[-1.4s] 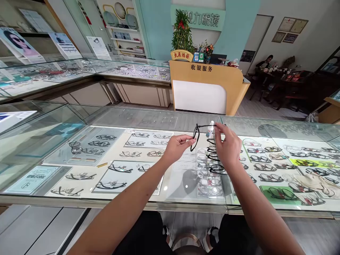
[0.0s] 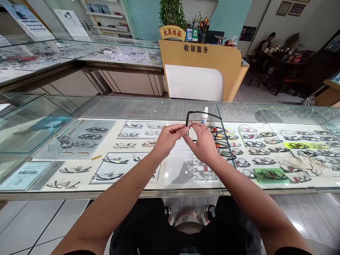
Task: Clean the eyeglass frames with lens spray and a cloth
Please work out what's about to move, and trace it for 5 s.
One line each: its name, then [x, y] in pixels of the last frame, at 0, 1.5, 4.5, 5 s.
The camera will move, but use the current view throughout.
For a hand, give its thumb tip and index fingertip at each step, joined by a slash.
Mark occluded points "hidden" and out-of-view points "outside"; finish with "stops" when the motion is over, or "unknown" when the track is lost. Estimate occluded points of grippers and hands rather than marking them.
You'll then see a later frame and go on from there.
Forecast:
black round eyeglasses: [189, 123] [210, 111] [315, 162] outside
small white spray bottle: [205, 116] [169, 127] [161, 115] [161, 118]
left hand: [192, 129]/[191, 130] [167, 115]/[174, 125] [184, 124]/[173, 106] unknown
right hand: [184, 134]/[185, 126] [204, 119]/[201, 118] [329, 176]/[286, 153] outside

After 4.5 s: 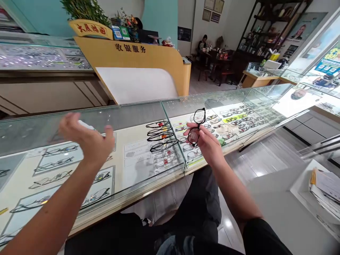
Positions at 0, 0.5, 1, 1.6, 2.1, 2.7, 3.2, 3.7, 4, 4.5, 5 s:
black round eyeglasses: [197, 126] [243, 141] [232, 140] [104, 120] [107, 129] [107, 134] [105, 137] [108, 138] [110, 139] [111, 137] [110, 131]
beige cleaning cloth: [226, 131] hidden hidden [115, 127] [118, 131] [128, 128] [129, 131] [128, 131] [128, 131] [129, 131] [125, 128]
right hand: [199, 131]/[186, 126] [246, 147]/[230, 138] [236, 146]/[222, 138] [108, 124]/[96, 126] [108, 131]/[101, 136] [107, 136]/[104, 144] [104, 139]/[106, 151] [105, 135]/[108, 147] [104, 138]/[106, 147] [103, 139]/[105, 147] [106, 131]/[106, 138]

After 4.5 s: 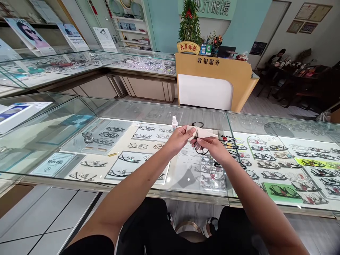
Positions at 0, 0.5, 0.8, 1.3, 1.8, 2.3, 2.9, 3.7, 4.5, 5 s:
black round eyeglasses: [199, 138] [203, 134] [208, 132] [207, 135] [207, 139] [201, 132] [204, 133] [200, 133] [210, 127] [200, 136]
beige cleaning cloth: [199, 132] [197, 129] [194, 120] [194, 118] [199, 123] [202, 140] [207, 148] [206, 152] [200, 141] [196, 134]
left hand: [197, 128]/[193, 136] [193, 124]/[195, 128] [191, 127]/[193, 116] [191, 136]/[201, 122] [195, 137]/[207, 127] [200, 135]/[201, 132] [206, 140]/[200, 143] [207, 142]/[203, 141] [199, 131]/[200, 136] [193, 124]/[193, 128]
right hand: [196, 139]/[190, 144] [203, 134]/[196, 138] [209, 130]/[201, 134] [209, 131]/[200, 138] [206, 134]/[200, 145] [209, 135]/[206, 137] [205, 136]/[203, 133] [202, 136]/[201, 135] [212, 128]/[210, 130] [201, 135]/[200, 138]

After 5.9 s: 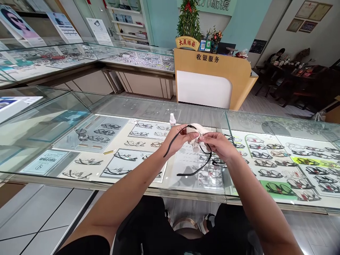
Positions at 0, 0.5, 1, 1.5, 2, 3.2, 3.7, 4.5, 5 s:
black round eyeglasses: [199, 140] [201, 140] [200, 139] [200, 138] [214, 139] [195, 120] [197, 124] [205, 120] [223, 114]
beige cleaning cloth: [196, 133] [200, 135] [203, 130] [201, 131] [194, 139] [184, 134] [194, 138] [198, 134] [192, 129]
left hand: [202, 135]/[193, 136] [201, 138]/[198, 135] [200, 137]/[197, 133] [197, 128]/[191, 134] [189, 124]/[188, 127] [193, 128]/[193, 133] [196, 129]/[192, 136] [194, 126]/[192, 134] [185, 120]/[182, 126]
right hand: [199, 137]/[200, 142] [199, 138]/[201, 144] [200, 136]/[201, 142] [200, 135]/[204, 142] [216, 137]/[216, 139] [197, 121]/[195, 125] [199, 125]/[198, 126] [208, 120]/[205, 123] [224, 116]/[221, 117]

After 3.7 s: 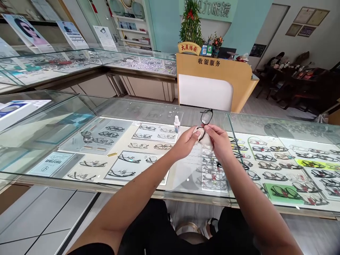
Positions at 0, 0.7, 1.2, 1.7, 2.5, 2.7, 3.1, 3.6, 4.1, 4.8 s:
black round eyeglasses: [203, 125] [211, 122] [228, 116] [227, 116] [215, 120] [208, 124] [205, 127] [202, 129] [201, 128] [199, 127]
beige cleaning cloth: [203, 139] [202, 134] [196, 131] stops
left hand: [203, 131]/[198, 138] [200, 127]/[198, 135] [190, 121]/[187, 128] [196, 127]/[195, 129] [196, 125]/[197, 119] [196, 125]/[199, 118] [193, 123]/[197, 118] [194, 124]/[195, 122] [197, 127]/[197, 128] [204, 130]/[200, 134]
right hand: [205, 127]/[203, 128] [213, 122]/[211, 124] [229, 118]/[226, 119] [229, 118]/[224, 118] [217, 120]/[212, 122] [210, 124]/[207, 127] [207, 127]/[204, 129] [203, 129]/[203, 133] [203, 128]/[202, 131] [201, 131]/[203, 131]

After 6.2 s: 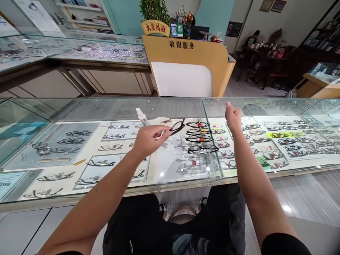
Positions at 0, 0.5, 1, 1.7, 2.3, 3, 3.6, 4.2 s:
black round eyeglasses: [174, 129] [210, 158] [205, 148] [203, 135] [203, 147] [199, 148] stops
black eyeglasses: [202, 149] [202, 149] [202, 149] [202, 149] [202, 149] [198, 131] [191, 129] [174, 119]
left hand: [171, 132]/[171, 132] [205, 161]/[200, 164] [202, 149]/[199, 151] [200, 137]/[198, 138] [204, 149]/[196, 150] [199, 131]/[197, 132] [192, 126]/[190, 129] [163, 118]/[166, 123]
right hand: [227, 103]/[230, 118] [232, 101]/[227, 115] [232, 101]/[230, 117] [231, 102]/[232, 118] [226, 103]/[224, 113] [226, 103]/[222, 111] [223, 117]/[222, 109] [174, 126]/[179, 121]

